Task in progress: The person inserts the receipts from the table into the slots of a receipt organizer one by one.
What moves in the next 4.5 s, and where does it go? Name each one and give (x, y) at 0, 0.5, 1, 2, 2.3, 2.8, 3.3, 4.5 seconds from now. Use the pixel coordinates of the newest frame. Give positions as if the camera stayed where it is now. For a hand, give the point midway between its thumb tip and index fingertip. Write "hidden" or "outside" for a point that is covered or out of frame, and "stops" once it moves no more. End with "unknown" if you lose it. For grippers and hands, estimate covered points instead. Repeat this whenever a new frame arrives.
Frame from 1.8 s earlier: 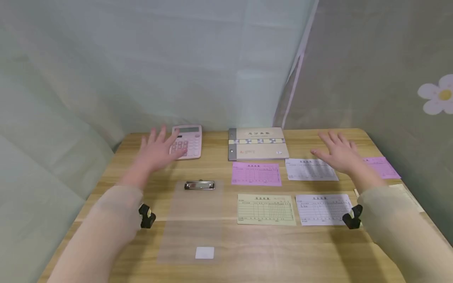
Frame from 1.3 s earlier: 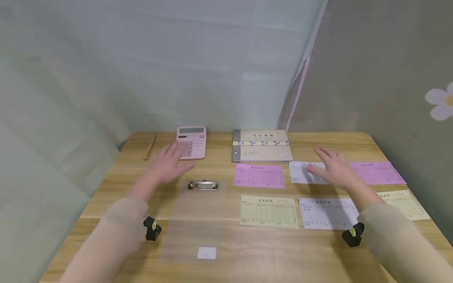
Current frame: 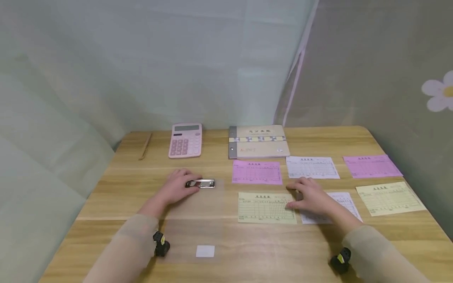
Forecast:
transparent clipboard with metal clip: (195, 218) (199, 218) (201, 218) (204, 219) (204, 219) (205, 219) (207, 215) (211, 215)
yellow receipt: (267, 208) (267, 208) (267, 206) (267, 204) (265, 202) (258, 196) (249, 197) (235, 212)
right hand: (279, 197) (279, 199) (279, 199) (278, 194) (277, 191) (271, 184) (261, 183) (245, 194)

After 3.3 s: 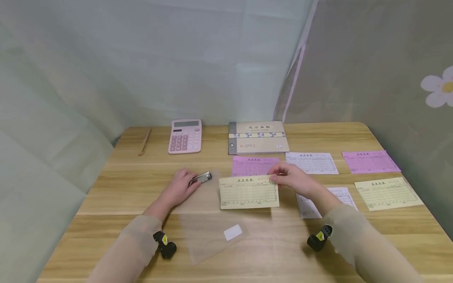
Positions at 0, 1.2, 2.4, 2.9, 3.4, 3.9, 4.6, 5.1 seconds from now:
transparent clipboard with metal clip: (207, 210) (210, 210) (217, 206) stops
yellow receipt: (249, 192) (235, 207) (233, 206) (231, 204) (221, 201) (217, 197) (212, 195) (208, 194)
left hand: (190, 180) (190, 176) (194, 172) stops
right hand: (261, 178) (245, 189) (244, 189) (241, 189) (225, 180) (211, 212) (202, 212) (200, 211)

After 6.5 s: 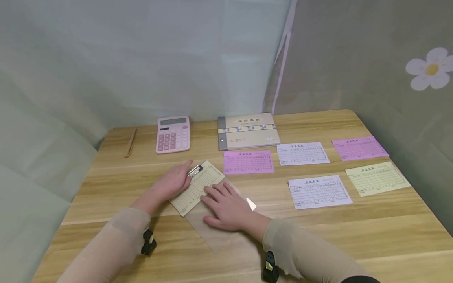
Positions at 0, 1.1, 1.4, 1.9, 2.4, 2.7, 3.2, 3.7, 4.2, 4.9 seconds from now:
white receipt: (319, 192) (319, 192) (319, 192) (319, 192) (319, 192) (319, 192) (318, 192) (314, 193) (287, 206) (265, 186)
left hand: (183, 169) (184, 170) (182, 169) (183, 173) (184, 176) stops
right hand: (194, 207) (193, 208) (194, 206) (226, 180) (257, 170) (271, 172) (283, 185) (279, 186) (259, 186) (240, 177)

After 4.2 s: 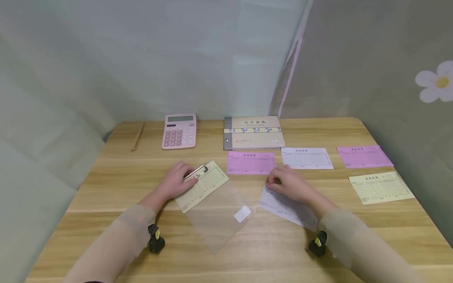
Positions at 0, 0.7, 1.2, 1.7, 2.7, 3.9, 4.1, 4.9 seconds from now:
white receipt: (290, 208) (269, 187) (248, 196) (227, 205) (215, 197) (204, 194) stops
right hand: (261, 187) (243, 177) (219, 184) (196, 192) (212, 207) (202, 208) stops

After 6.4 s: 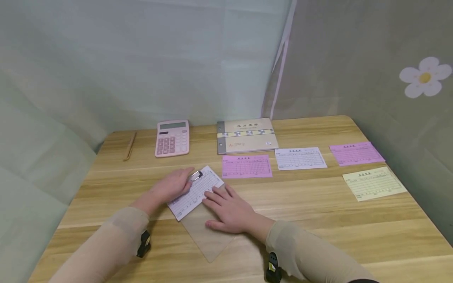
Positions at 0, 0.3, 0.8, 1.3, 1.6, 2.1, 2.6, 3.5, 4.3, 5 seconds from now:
pink receipt: (247, 166) (247, 166) (247, 166) (247, 166) (247, 166) (247, 166) (247, 168) (249, 169) (251, 164) (224, 193)
right hand: (196, 212) (197, 209) (240, 174) (259, 163) (257, 162) (254, 162) (254, 164) (256, 160) (257, 152) (228, 176)

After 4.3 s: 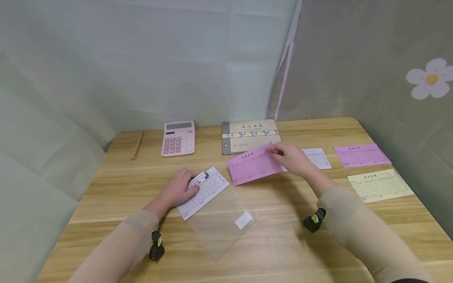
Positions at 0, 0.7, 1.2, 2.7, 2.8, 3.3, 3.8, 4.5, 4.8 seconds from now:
pink receipt: (255, 164) (228, 192) (213, 199) (206, 199) (205, 199) (204, 198) (202, 197) (202, 193) (202, 193)
left hand: (190, 182) (189, 181) (189, 181) (190, 183) (189, 181) (190, 173) stops
right hand: (261, 152) (233, 176) (218, 183) (204, 205) stops

